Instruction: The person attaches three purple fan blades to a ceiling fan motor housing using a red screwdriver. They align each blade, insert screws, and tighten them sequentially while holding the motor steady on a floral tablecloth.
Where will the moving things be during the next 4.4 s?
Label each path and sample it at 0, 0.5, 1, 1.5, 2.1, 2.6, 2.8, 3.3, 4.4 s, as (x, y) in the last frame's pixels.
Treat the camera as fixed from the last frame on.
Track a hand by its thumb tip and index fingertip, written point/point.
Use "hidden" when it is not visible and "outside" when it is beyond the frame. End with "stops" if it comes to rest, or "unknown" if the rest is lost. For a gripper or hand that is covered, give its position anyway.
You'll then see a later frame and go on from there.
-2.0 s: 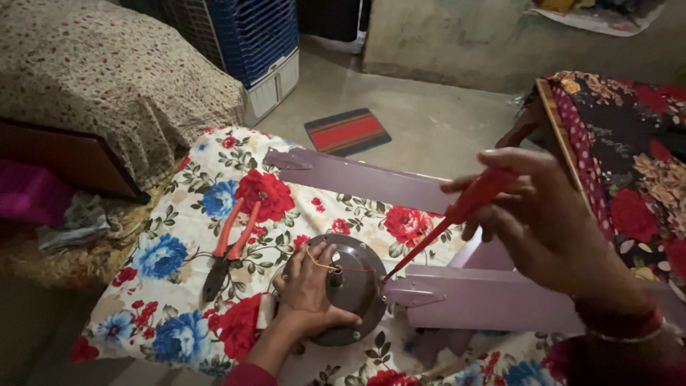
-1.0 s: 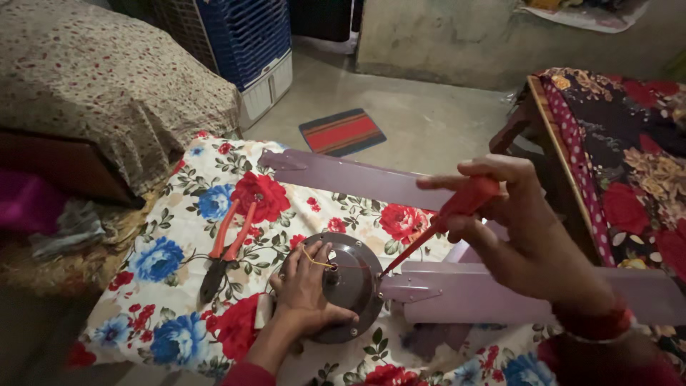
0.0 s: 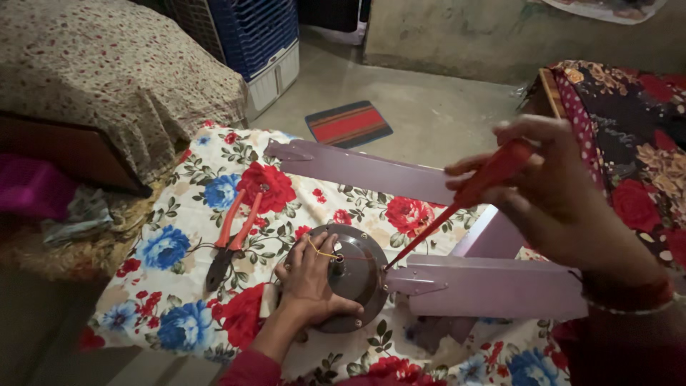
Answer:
red screwdriver: (463, 200) (470, 207) (464, 215) (466, 216) (469, 211) (468, 221) (469, 229) (503, 229) (476, 231)
right hand: (492, 191)/(497, 132) (489, 201)/(502, 152) (462, 203)/(514, 157) (486, 207)/(500, 146) (493, 204)/(506, 157) (464, 215)/(504, 167) (461, 213)/(513, 169) (506, 225)/(580, 141) (490, 232)/(508, 162)

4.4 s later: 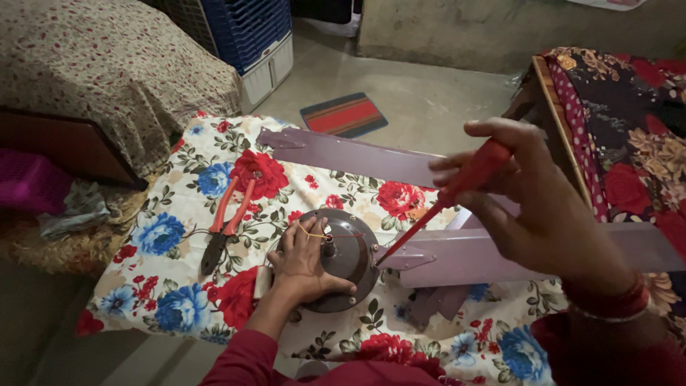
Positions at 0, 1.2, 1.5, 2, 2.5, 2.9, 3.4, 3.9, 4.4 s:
right hand: (461, 199)/(474, 130) (504, 166)/(497, 125) (477, 169)/(518, 134) (488, 171)/(502, 133) (471, 176)/(490, 125) (461, 174)/(493, 127) (475, 188)/(490, 131) (461, 184)/(493, 124) (474, 175)/(499, 124)

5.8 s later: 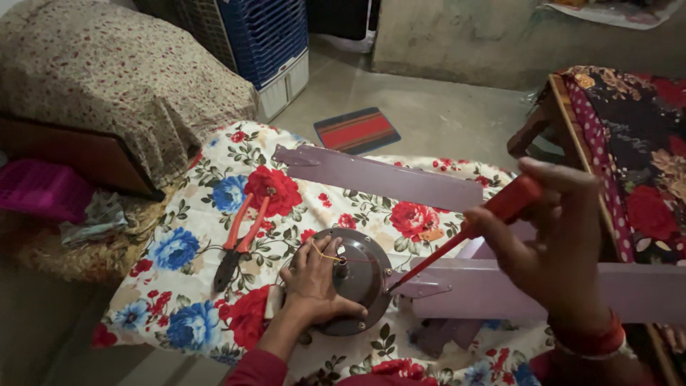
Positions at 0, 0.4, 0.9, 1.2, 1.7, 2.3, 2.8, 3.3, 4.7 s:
red screwdriver: (469, 231) (523, 212) (577, 209) (573, 216) (563, 221) (551, 225) (551, 208) (434, 265) (365, 230)
round dark fan motor housing: (341, 280) (342, 280) (343, 286) (345, 290) (347, 293) (353, 296) stops
purple fan blade: (520, 293) (500, 254) (488, 189) (449, 173) (405, 155) (343, 150) (307, 149) (303, 149) (311, 151)
purple fan blade: (482, 250) (482, 250) (482, 250) (482, 250) (482, 250) (482, 250) (482, 250) (482, 250) (640, 278)
left hand: (365, 320)/(334, 238) (373, 313)/(328, 238) (346, 328)/(320, 249) (349, 327)/(315, 263) (352, 336)/(329, 254) (373, 332)/(322, 258) (374, 328)/(331, 255) (369, 335)/(331, 257) (419, 375)/(408, 344)
right hand: (476, 215)/(528, 165) (547, 194)/(618, 148) (614, 198)/(668, 158) (609, 194)/(682, 155) (598, 200)/(668, 163) (582, 206)/(653, 168) (589, 203)/(661, 196) (481, 284)/(471, 284) (476, 327)/(444, 284)

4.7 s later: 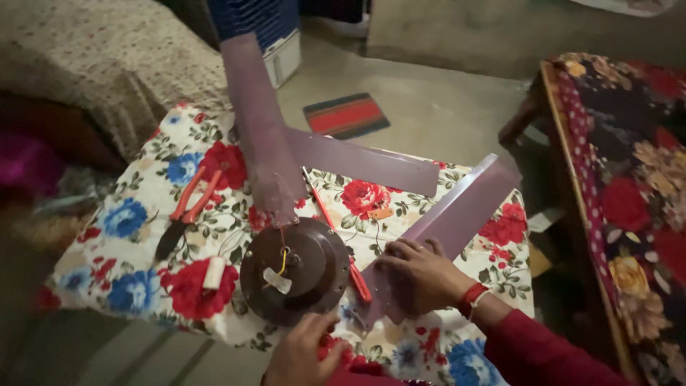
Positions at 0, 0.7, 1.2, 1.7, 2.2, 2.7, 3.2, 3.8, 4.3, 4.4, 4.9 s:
purple fan blade: (445, 234) (464, 254) (492, 272) (522, 326) (492, 318) (478, 309) (451, 309) (436, 299) (439, 309) (440, 311) (431, 319)
small orange gasket: (379, 213) (379, 213) (379, 213) (379, 213) (379, 213) (379, 213) (379, 213) (379, 214) (378, 215) (379, 215) (348, 264)
left hand: (343, 347)/(336, 317) (366, 316)/(364, 321) (376, 320)/(372, 319) (355, 308)/(353, 309) (359, 305)/(364, 311) (362, 288)/(376, 287) (365, 290)/(377, 289) (375, 297)/(388, 298) (377, 299)/(392, 301) (376, 300)/(389, 301) (376, 307)/(389, 306)
right hand: (402, 303)/(376, 261) (433, 317)/(384, 265) (457, 328)/(394, 276) (409, 338)/(397, 258) (399, 333)/(389, 260) (402, 332)/(387, 257) (396, 270)/(390, 236) (387, 212)/(388, 209) (391, 212)/(389, 212) (390, 212)/(388, 212) (361, 255)/(359, 251)

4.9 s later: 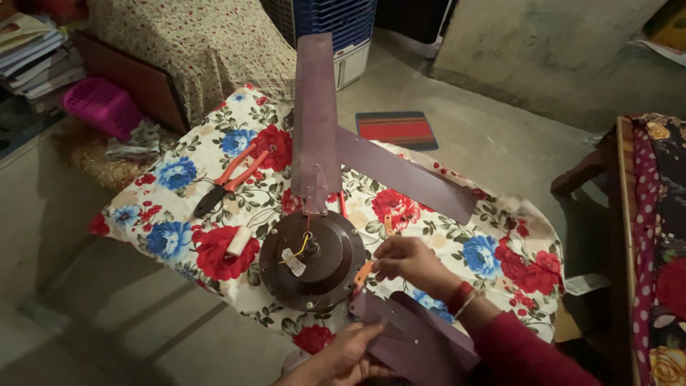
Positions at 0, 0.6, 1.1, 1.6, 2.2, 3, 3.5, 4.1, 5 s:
purple fan blade: (434, 345) (427, 347) (425, 349) (421, 352) (419, 348) (429, 334) (433, 325) (433, 334) (434, 338)
small orange gasket: (364, 271) (353, 281) (353, 284) (351, 285) (353, 281) (353, 280) (353, 280) (353, 280) hidden
left hand: (382, 320)/(395, 324) (382, 323)/(396, 332) (382, 322)/(394, 328) (382, 326)/(397, 332) (382, 325)/(398, 330) (383, 311)/(398, 317) (383, 299)/(402, 308) stops
right hand: (380, 265)/(378, 261) (367, 272)/(366, 271) (365, 278)/(364, 269) (356, 284)/(353, 276) (358, 276)/(358, 268) (399, 236)/(400, 230) (392, 239)/(390, 235) (376, 268)/(371, 261) (368, 277)/(354, 239)

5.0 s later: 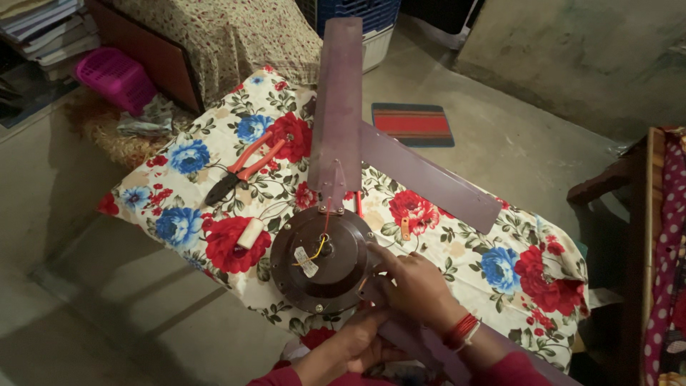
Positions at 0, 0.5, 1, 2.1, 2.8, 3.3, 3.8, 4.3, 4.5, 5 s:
right hand: (381, 281)/(369, 241) (377, 280)/(368, 243) (376, 279)/(365, 243) (383, 274)/(374, 240) (374, 276)/(366, 243) (375, 277)/(366, 246) (374, 277)/(365, 246) (378, 280)/(375, 271) stops

